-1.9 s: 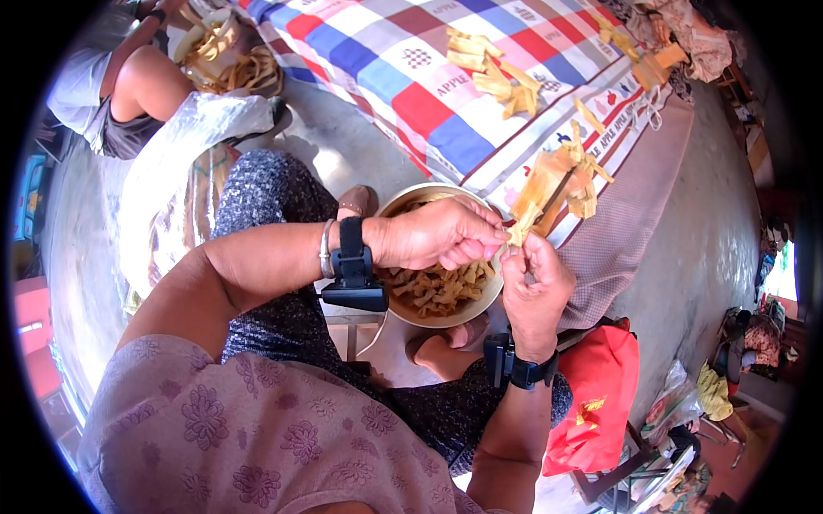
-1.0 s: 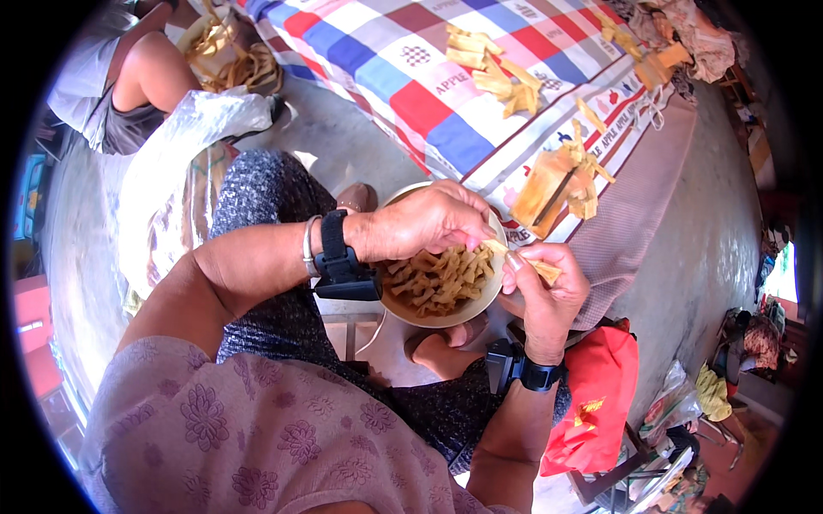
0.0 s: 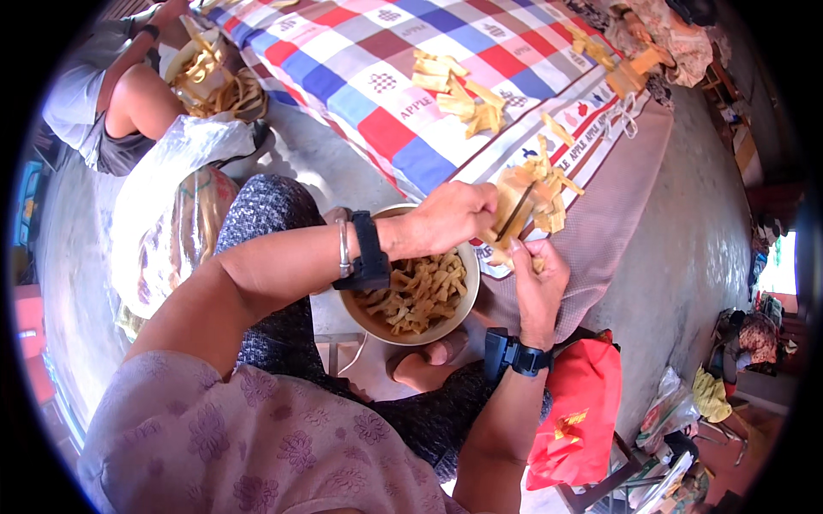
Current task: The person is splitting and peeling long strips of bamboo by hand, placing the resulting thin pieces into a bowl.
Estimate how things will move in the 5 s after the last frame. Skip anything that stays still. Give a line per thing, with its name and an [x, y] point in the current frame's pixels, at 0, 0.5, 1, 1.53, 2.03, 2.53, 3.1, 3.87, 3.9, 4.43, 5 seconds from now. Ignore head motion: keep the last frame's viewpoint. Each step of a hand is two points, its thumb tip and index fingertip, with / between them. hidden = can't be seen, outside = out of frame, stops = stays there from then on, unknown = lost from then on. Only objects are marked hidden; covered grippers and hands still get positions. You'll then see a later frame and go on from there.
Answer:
short pale yellow bamboo strip: [512, 248] [518, 231] hidden hidden hidden hidden hidden hidden hidden hidden hidden
long pale yellow bamboo strip: hidden hidden hidden hidden hidden [421, 282] [413, 268] [401, 153] [395, 158] [437, 258] [468, 259]
left hand: [490, 218]/[484, 214] [473, 195]/[457, 215] [430, 200]/[415, 221] [368, 179]/[362, 198] [365, 176]/[356, 198] [434, 246]/[426, 271] [404, 200]/[402, 264] [358, 106]/[373, 134] [353, 100]/[375, 126] [426, 183]/[416, 167] [464, 262]/[454, 259]
right hand: [516, 242]/[521, 248] [514, 225]/[519, 226] [473, 253]/[476, 257] [422, 231]/[431, 216] [418, 265]/[418, 256] [439, 274]/[431, 255] [454, 262]/[477, 239] [339, 292]/[349, 261] [348, 292]/[355, 265] [487, 291]/[474, 284] [502, 272]/[498, 258]

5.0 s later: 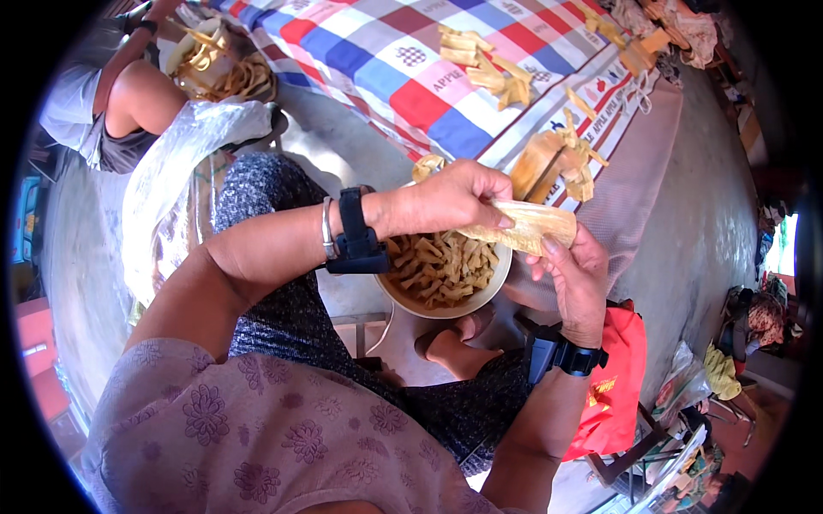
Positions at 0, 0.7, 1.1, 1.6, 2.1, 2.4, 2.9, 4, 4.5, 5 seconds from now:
long pale yellow bamboo strip: [514, 225] [496, 245] [514, 233] [476, 231] [487, 249] [491, 252] [496, 245] [507, 189] [512, 211] [509, 210]
left hand: [512, 227]/[500, 225] [511, 233]/[515, 250] [510, 227]/[504, 229] [500, 222]/[498, 228] [479, 253]/[469, 250] [482, 254]/[463, 259] [488, 234]/[474, 242] [504, 203]/[497, 194] [511, 214]/[513, 209] [506, 214]/[508, 205]
right hand: [549, 236]/[542, 224] [546, 237]/[541, 224] [560, 231]/[555, 220] [507, 244]/[514, 222] [505, 257]/[505, 272] [510, 243]/[511, 252] [512, 247]/[512, 265] [487, 225]/[499, 192] [525, 224]/[523, 214] [513, 228]/[528, 197]

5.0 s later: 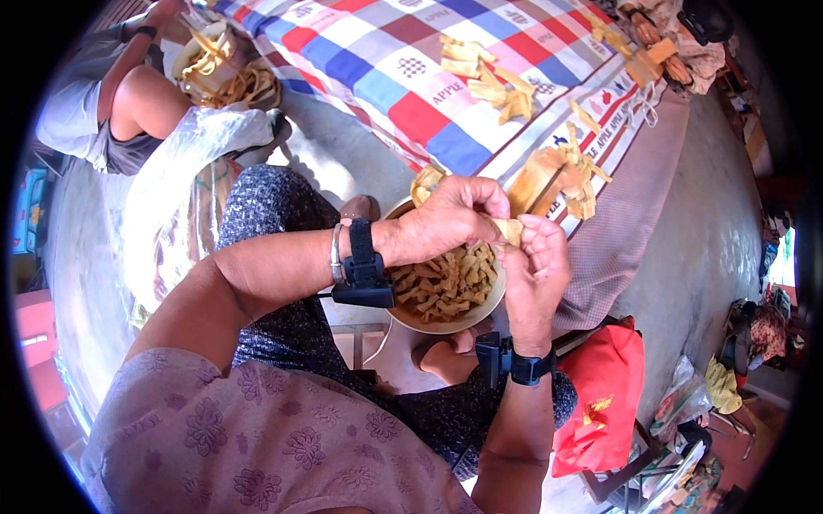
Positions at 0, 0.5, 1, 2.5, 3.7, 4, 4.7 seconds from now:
long pale yellow bamboo strip: [507, 230] [506, 231] [506, 238] [521, 231] [513, 245] [542, 191] [500, 197]
left hand: [503, 235]/[505, 225] [510, 251]/[505, 245] [496, 237]/[499, 236] [508, 235]/[498, 255] [497, 223]/[477, 238] [526, 175]/[508, 182] [491, 188]/[478, 187]
right hand: [510, 248]/[526, 217] [520, 240]/[522, 235] [495, 249]/[510, 259] [516, 254]/[518, 242] [533, 253]/[540, 246] [572, 215]/[574, 211] [543, 230]/[555, 220]

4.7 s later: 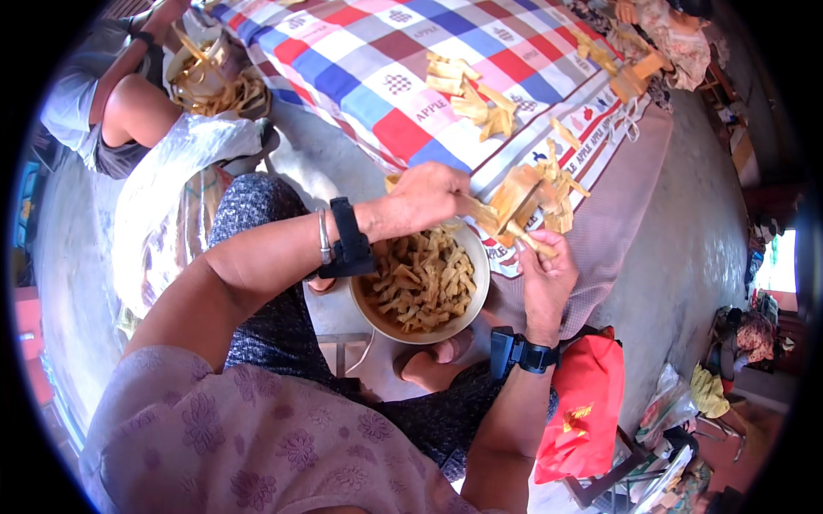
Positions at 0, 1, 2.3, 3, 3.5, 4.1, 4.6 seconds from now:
long pale yellow bamboo strip: [478, 212] [488, 264] [477, 234] [481, 244] [469, 258] [482, 268] [478, 262]
left hand: [469, 204]/[458, 202] [476, 275]/[474, 260] [491, 224]/[488, 227] [479, 256]/[484, 246] [475, 251]/[474, 255] [468, 250]/[462, 262] [469, 250]/[455, 261]
right hand: [520, 244]/[532, 235] [506, 254]/[512, 273] [495, 250]/[499, 233] [486, 254]/[501, 233] [481, 262]/[487, 272] [482, 274]/[498, 256] [499, 276]/[509, 267]

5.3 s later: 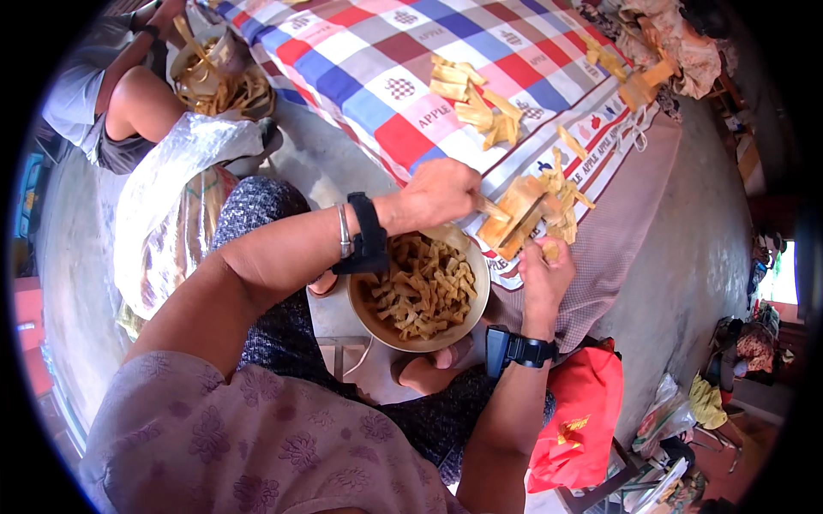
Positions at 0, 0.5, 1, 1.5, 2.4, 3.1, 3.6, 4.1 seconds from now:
long pale yellow bamboo strip: [489, 209] [454, 277] [492, 258] [485, 235] [474, 261] [483, 259] [482, 265] [497, 268]
left hand: [483, 203]/[473, 198] [479, 282]/[472, 287] [482, 251]/[482, 255] [478, 255]/[465, 224] [469, 264]/[477, 250] [483, 272]/[485, 263] [477, 263]/[481, 259] [478, 251]/[482, 252]
right hand: [528, 241]/[535, 241] [508, 249]/[512, 248] [512, 275]/[494, 269] [474, 265]/[481, 230] [475, 275]/[490, 243] [496, 268]/[502, 266] [472, 274]/[489, 286] [537, 276]/[526, 306]

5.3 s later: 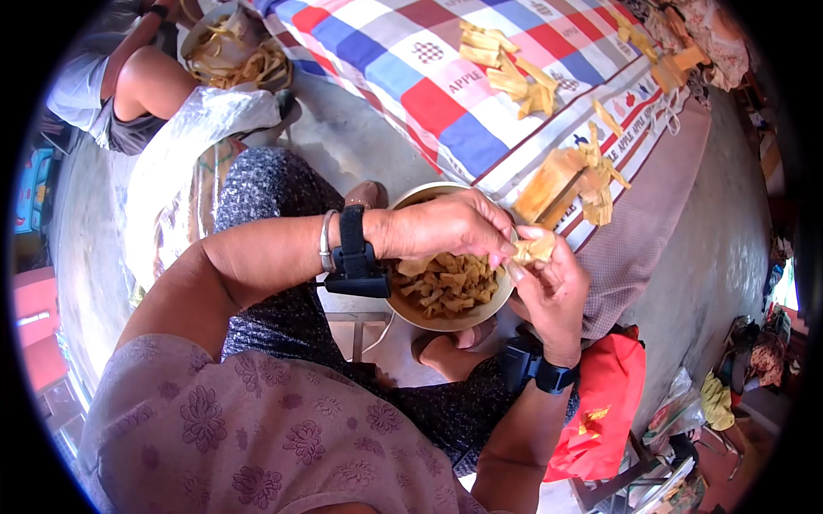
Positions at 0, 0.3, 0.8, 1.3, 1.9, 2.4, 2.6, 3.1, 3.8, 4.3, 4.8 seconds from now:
long pale yellow bamboo strip: [527, 249] [526, 265] [521, 260] [555, 188] [531, 209] [521, 247] [516, 263] [541, 252] [512, 203] [513, 234] [521, 239]
left hand: [510, 253]/[500, 265] [510, 250]/[498, 261] [498, 239]/[483, 251] [542, 175]/[529, 173] [514, 183]/[505, 191] [515, 250]/[508, 260] [499, 265]/[495, 262] [529, 235]/[533, 238] [525, 193]/[518, 195] [514, 237]/[511, 224] [519, 251]/[524, 246]
right hand: [515, 262]/[525, 247] [509, 263]/[525, 252] [523, 267]/[536, 260] [578, 214]/[585, 212] [606, 230]/[578, 230] [530, 222]/[533, 219] [550, 231]/[554, 233] [555, 270]/[535, 255] [511, 235]/[534, 208] [521, 248]/[530, 217] [526, 245]/[540, 232]

